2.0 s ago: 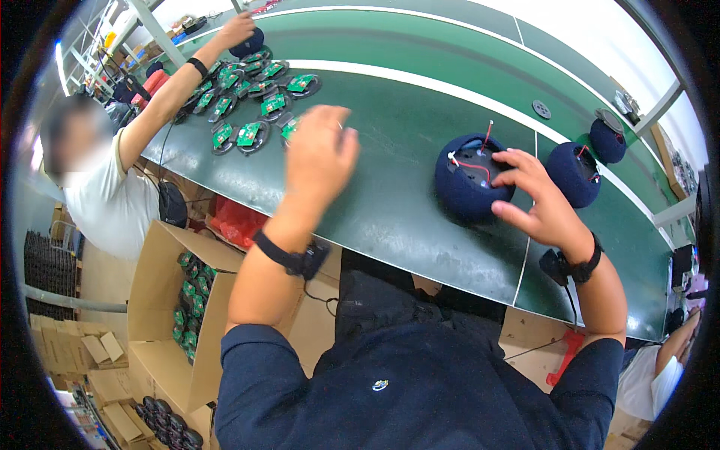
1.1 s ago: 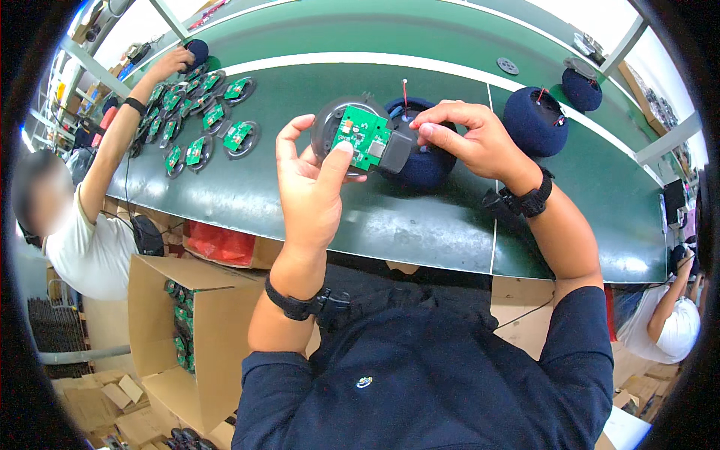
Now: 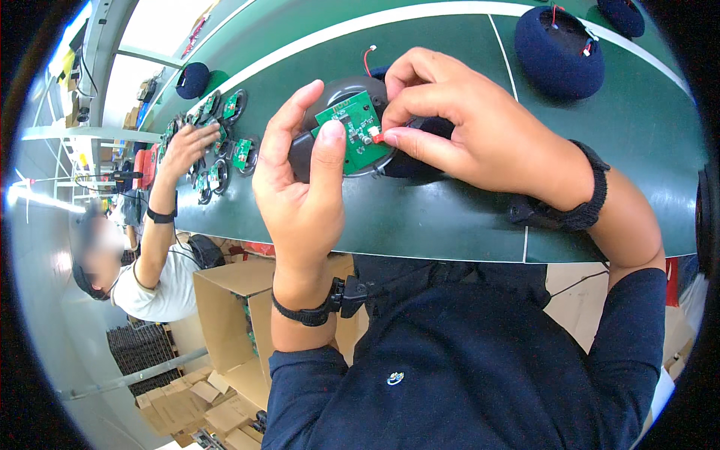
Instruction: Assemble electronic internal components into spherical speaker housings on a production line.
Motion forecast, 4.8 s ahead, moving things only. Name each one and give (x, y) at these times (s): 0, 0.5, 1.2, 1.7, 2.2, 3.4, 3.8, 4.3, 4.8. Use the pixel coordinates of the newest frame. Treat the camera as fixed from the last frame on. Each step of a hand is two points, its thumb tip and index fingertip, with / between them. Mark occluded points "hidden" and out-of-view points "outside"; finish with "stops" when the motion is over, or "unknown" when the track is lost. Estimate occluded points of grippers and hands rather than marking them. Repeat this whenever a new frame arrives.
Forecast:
round cover with green circuit board: (351, 129) (365, 122) (370, 105) (369, 96) (362, 101) (362, 107) (372, 101) (341, 102) (341, 93)
left hand: (333, 127)/(313, 91) (349, 113)/(320, 83) (331, 79)/(327, 71) (341, 84)/(325, 62) (348, 90)/(313, 66) (339, 107)/(309, 78) (365, 123)/(332, 81) (323, 109)/(294, 77) (321, 93)/(290, 67)
right hand: (400, 145)/(400, 130) (412, 135)/(418, 120) (407, 122)/(414, 108) (417, 115)/(422, 104) (415, 130)/(418, 113) (429, 43)/(424, 57) (381, 47)/(371, 57) (393, 27)/(378, 34) (391, 100)/(388, 88)

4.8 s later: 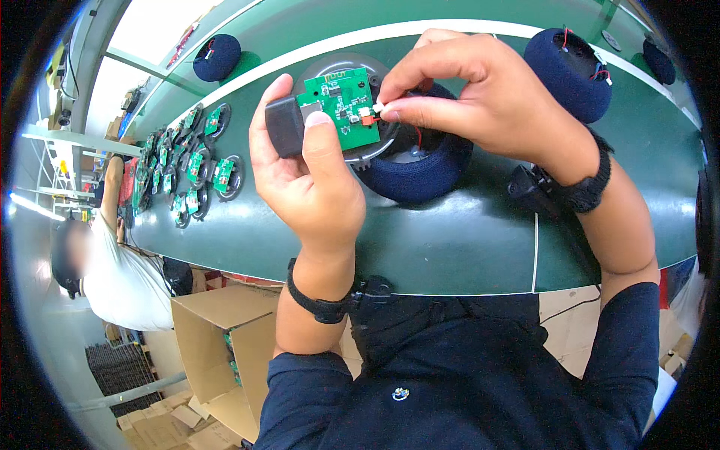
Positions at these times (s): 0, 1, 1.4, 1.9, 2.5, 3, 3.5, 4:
round cover with green circuit board: (343, 110) (348, 106) (346, 104) (362, 104) (363, 103) (363, 107) (361, 106) (358, 105)
left hand: (317, 110)/(281, 77) (323, 114)/(285, 72) (325, 111)/(283, 69) (347, 110)/(311, 66) (343, 104)/(312, 64) (346, 106)/(318, 64) (343, 108)/(318, 65) (332, 106)/(308, 70)
right hand: (399, 121)/(394, 107) (418, 117)/(423, 125) (388, 106)/(401, 87) (409, 118)/(417, 112) (400, 114)/(404, 121) (402, 119)/(406, 122) (391, 116)/(402, 123) (409, 83)/(412, 108)

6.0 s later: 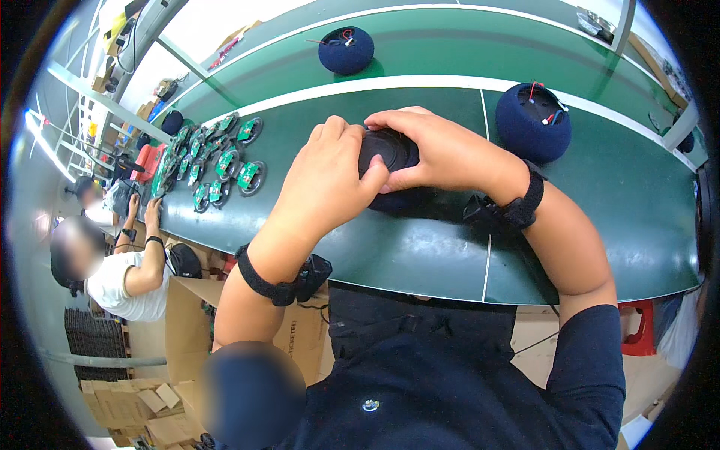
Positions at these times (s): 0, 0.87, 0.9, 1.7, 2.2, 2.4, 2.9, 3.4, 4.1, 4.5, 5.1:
navy spherical speaker housing: (396, 174) (396, 170) (392, 169) (379, 88) (520, 45) (522, 55) (537, 51) (552, 61) stops
round cover with green circuit board: (386, 155) (388, 146) (378, 146) (376, 73) (501, 20) (507, 31) (527, 23) (551, 42) stops
small gray disc: hidden (369, 117) (369, 117) (342, 79) (397, 56) stops
navy spherical speaker housing: (347, 51) (347, 51) (347, 51) (347, 51) (378, 39) (378, 39) (413, 112) (416, 118) (396, 131) (385, 159) (394, 164)
round cover with green circuit board: (251, 177) (251, 177) (251, 177) (251, 177) (251, 177) (251, 177) (251, 177) (251, 177) (250, 176) (270, 185) (285, 204)
left hand: (373, 162)/(361, 137) (347, 128)/(351, 115) (331, 120)/(334, 107) (330, 83)/(325, 80) (407, 67)/(396, 37) (394, 72)/(388, 44) (385, 158)/(397, 116) (381, 135)/(383, 102) (254, 165)/(241, 158) (275, 186)/(260, 183) (282, 193)/(259, 182)
right hand: (388, 186)/(370, 125) (393, 184)/(376, 114) (396, 182)/(379, 112) (410, 142)/(411, 38) (518, 44)/(539, 34) (516, 56)/(538, 40) (530, 45)/(529, 32) (563, 18)/(561, 13) (425, 149)/(426, 124) (408, 139)/(418, 126) (393, 134)/(386, 131)

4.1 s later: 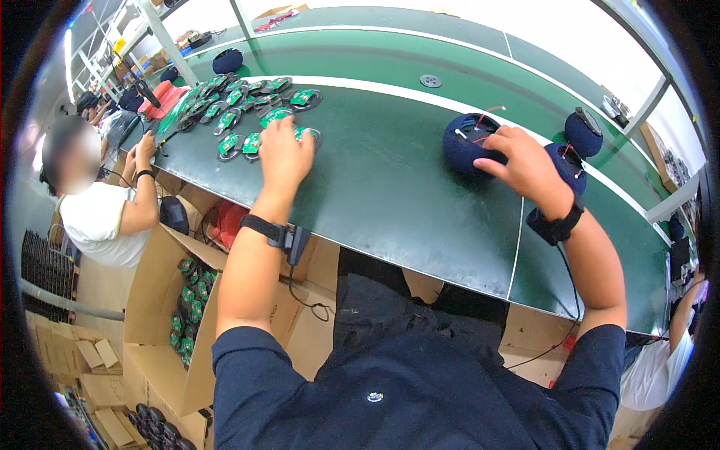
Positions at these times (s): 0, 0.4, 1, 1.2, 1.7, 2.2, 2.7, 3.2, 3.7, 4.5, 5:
navy spherical speaker housing: (474, 145) (462, 164) (463, 172) stops
round cover with green circuit board: (304, 139) (317, 155) (335, 177) (364, 162) (431, 126) (443, 134) (443, 134) (449, 135) (451, 135) (447, 138) (437, 146)
left hand: (306, 131)/(293, 120) (318, 159)/(302, 151) (332, 166)/(311, 148) (349, 141)/(331, 126) (412, 126)/(394, 98) (428, 134)/(416, 100) (427, 133)/(418, 101) (436, 132)/(426, 98) (437, 133)/(427, 99) (432, 135)/(419, 106) (415, 139)/(403, 110)
right hand: (481, 168)/(486, 149) (479, 155)/(484, 148) (467, 148)/(459, 143) (462, 150)/(458, 150) (469, 152)/(463, 149) (456, 156)/(454, 146) (469, 150)/(469, 156) (472, 155)/(473, 161) (474, 154)/(474, 158) (453, 152)/(455, 152) (467, 113)/(445, 120)

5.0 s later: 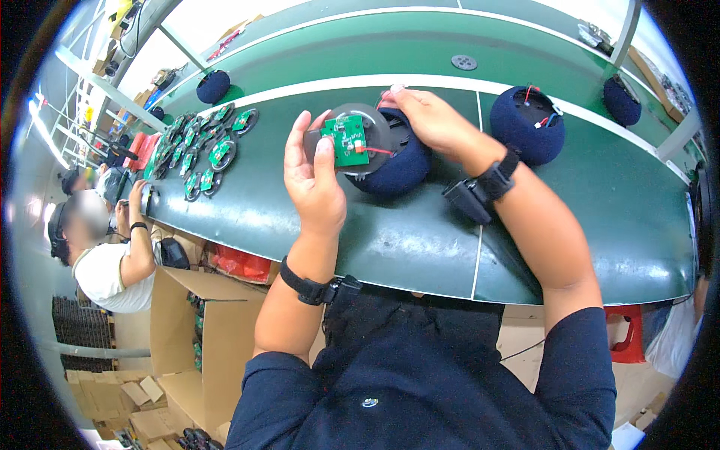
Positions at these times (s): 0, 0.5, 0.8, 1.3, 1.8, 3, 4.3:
left hand: (326, 140)/(309, 113) (328, 143)/(307, 116) (332, 140)/(309, 113) (327, 146)/(292, 120) (326, 143)/(294, 120) (324, 144)/(294, 120) (340, 150)/(295, 111)
right hand: (391, 86)/(378, 101) (396, 86)/(377, 82) (391, 106)/(377, 102) (383, 140)/(378, 129) (383, 133)/(377, 128) (376, 138)/(373, 134) (371, 138)/(373, 145)

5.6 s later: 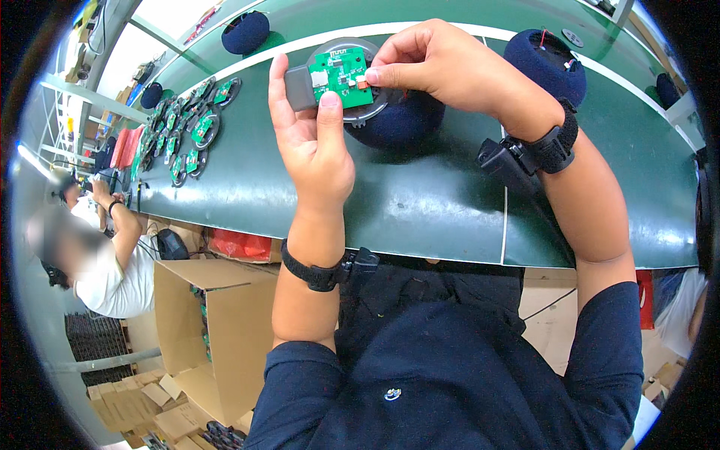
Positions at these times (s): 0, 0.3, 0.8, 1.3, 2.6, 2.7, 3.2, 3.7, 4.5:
navy spherical speaker housing: (399, 109) (399, 109) (399, 109) (387, 103) (413, 49) outside (557, 19) (565, 17) (565, 17)
round cover with green circuit board: (342, 79) (343, 75) (348, 55) (383, 73) (414, 15) outside (561, 2) (568, 2) (568, 2)
small gray disc: hidden hidden hidden hidden outside outside (384, 3) stops
navy spherical speaker housing: (245, 33) (245, 33) (245, 33) (245, 33) (245, 33) (245, 33) (245, 33) (306, 28) (329, 56)
left hand: (333, 94)/(281, 58) (333, 90)/(277, 54) (332, 72)/(320, 49) (361, 81)/(358, 60) (356, 5)/(350, 1) (369, 11)/(363, 7) (352, 5)/outside (324, 59)/(306, 29) (188, 100)/(175, 102)
right hand: (370, 81)/(373, 83) (364, 76)/(372, 82) (379, 56)/(354, 37) (395, 112)/(368, 49) (422, 94)/outside (484, 20)/outside (556, 17)/outside (585, 101)/(573, 48) unknown

